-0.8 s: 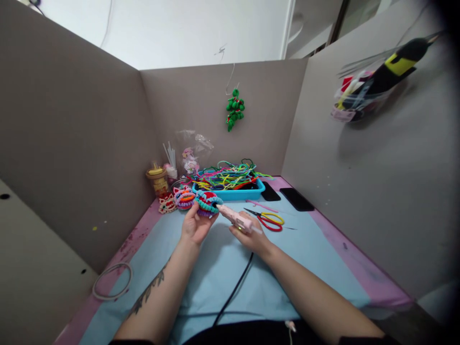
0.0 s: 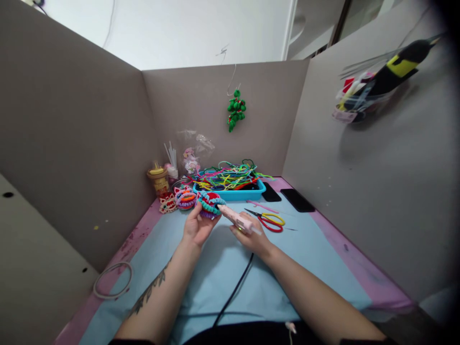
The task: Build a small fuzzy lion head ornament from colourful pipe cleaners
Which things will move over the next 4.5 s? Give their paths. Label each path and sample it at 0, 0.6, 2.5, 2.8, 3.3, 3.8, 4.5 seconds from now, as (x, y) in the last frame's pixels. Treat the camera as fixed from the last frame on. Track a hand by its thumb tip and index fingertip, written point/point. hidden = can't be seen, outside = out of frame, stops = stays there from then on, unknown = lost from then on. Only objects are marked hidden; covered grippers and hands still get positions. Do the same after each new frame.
blue, red and purple pipe-cleaner lion head: (209, 204) (209, 204) (208, 203) (206, 202) (203, 200) (159, 191) (158, 196)
pink hot glue gun: (236, 218) (236, 220) hidden hidden hidden (241, 204) (211, 246)
left hand: (202, 202)/(205, 195) (202, 202)/(206, 194) (202, 201)/(203, 194) (199, 201)/(201, 193) (195, 200)/(197, 193) (146, 195)/(151, 187) (144, 195)/(149, 191)

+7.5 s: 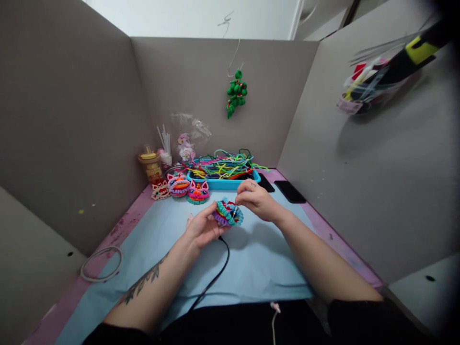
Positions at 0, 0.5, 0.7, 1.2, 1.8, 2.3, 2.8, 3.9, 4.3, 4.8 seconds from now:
blue, red and purple pipe-cleaner lion head: (228, 214) (228, 213) (229, 213) (229, 212) (230, 213) (221, 201) (218, 197) stops
thin metal pick: (234, 207) (236, 209) (237, 208) (238, 207) (244, 200) (245, 191) (231, 206) (234, 205) stops
left hand: (218, 203)/(227, 205) (218, 204)/(227, 205) (218, 204)/(227, 205) (218, 204)/(226, 204) (220, 206)/(227, 204) (218, 207)/(210, 187) (223, 211)/(204, 188) (213, 202)/(206, 191) stops
right hand: (237, 201)/(236, 206) (237, 202)/(236, 207) (238, 200)/(237, 205) (241, 198)/(239, 203) (249, 191)/(246, 196) (252, 189)/(251, 192) (234, 205)/(236, 208) (241, 207)/(238, 211) stops

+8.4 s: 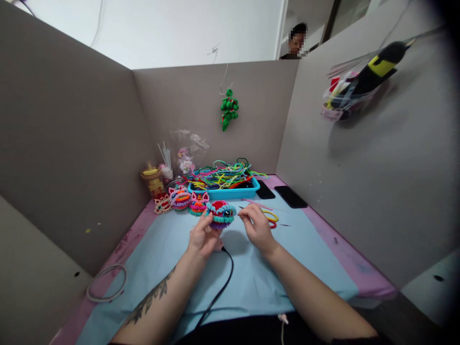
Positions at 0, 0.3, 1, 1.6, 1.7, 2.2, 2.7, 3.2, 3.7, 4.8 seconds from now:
left hand: (213, 213)/(211, 208) (213, 213)/(210, 206) (215, 214)/(211, 207) (217, 215)/(214, 209) (217, 215)/(215, 208) (216, 214)/(213, 208) (220, 216)/(213, 208) (220, 216)/(214, 208) (220, 216)/(215, 208) (224, 219)/(216, 209)

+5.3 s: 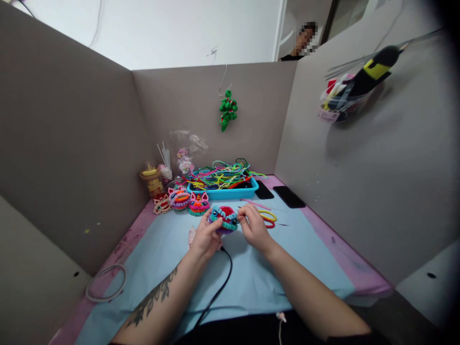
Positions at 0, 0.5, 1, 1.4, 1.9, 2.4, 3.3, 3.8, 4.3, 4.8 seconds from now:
thin metal pick: (238, 214) (265, 200) (241, 211) (239, 215) (235, 221) (236, 220) (238, 217) (233, 214) (227, 219) (230, 220)
left hand: (222, 218)/(214, 209) (216, 214)/(212, 207) (216, 215)/(209, 206) (215, 214)/(206, 204) (217, 216)/(204, 203) (225, 224)/(215, 203) (219, 225)/(219, 201) (232, 215)/(230, 211) (224, 213)/(224, 214) (196, 198)/(196, 205)
right hand: (240, 216)/(239, 221) (268, 197)/(266, 201) (244, 207)/(245, 213) (237, 225)/(232, 226) (236, 216)/(238, 220) (237, 216)/(241, 217) (238, 214)/(241, 214) (235, 215)/(237, 220) (231, 221)/(230, 226) (235, 221)/(233, 227)

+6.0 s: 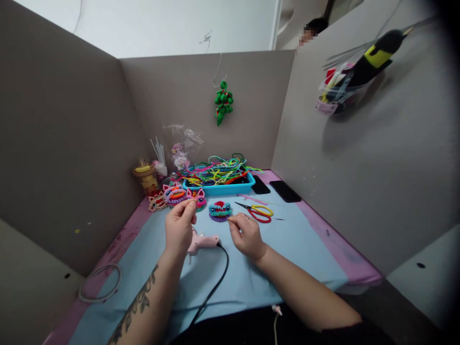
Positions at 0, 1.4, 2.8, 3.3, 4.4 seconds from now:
thin metal pick: (226, 219) (222, 219) (219, 227) (244, 196) (231, 205)
left hand: (196, 204)/(199, 205) (220, 216)/(219, 219) (190, 205)/(193, 207) (151, 226)/(151, 225) (165, 204)/(168, 206)
right hand: (232, 225)/(226, 225) (227, 224)/(225, 228) (222, 227)/(222, 230) (251, 202)/(249, 204) (234, 205)/(233, 209)

